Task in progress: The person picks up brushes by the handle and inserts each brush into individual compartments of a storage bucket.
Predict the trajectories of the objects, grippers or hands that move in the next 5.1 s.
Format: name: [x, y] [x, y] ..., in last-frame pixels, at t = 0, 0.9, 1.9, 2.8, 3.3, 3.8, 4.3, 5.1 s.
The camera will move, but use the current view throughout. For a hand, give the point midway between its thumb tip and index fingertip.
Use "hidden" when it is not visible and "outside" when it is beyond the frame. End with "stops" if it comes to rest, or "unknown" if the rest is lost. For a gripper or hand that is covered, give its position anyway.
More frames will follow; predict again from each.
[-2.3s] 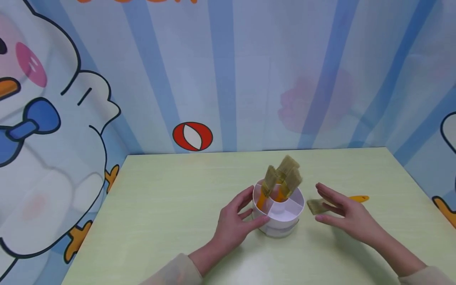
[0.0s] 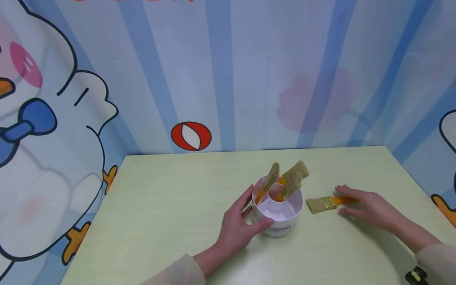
paintbrush with orange handle: [333, 203] [331, 201] [331, 190] [323, 200] [314, 192] [307, 181] [307, 173] [305, 169]
right hand: [328, 196] [325, 197] [325, 188] [314, 194] [305, 187] [300, 176] [301, 170] [300, 166]

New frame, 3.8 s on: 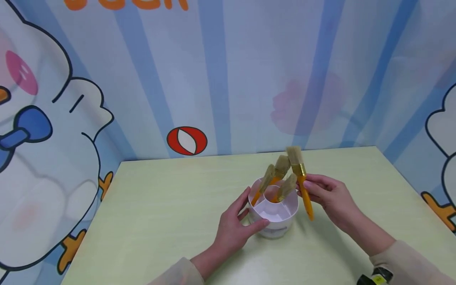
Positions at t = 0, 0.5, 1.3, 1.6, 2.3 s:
paintbrush with orange handle: [301, 181] [301, 174] [299, 170] [303, 177] [303, 188]
right hand: [295, 177] [296, 171] [294, 168] [297, 177] [298, 191]

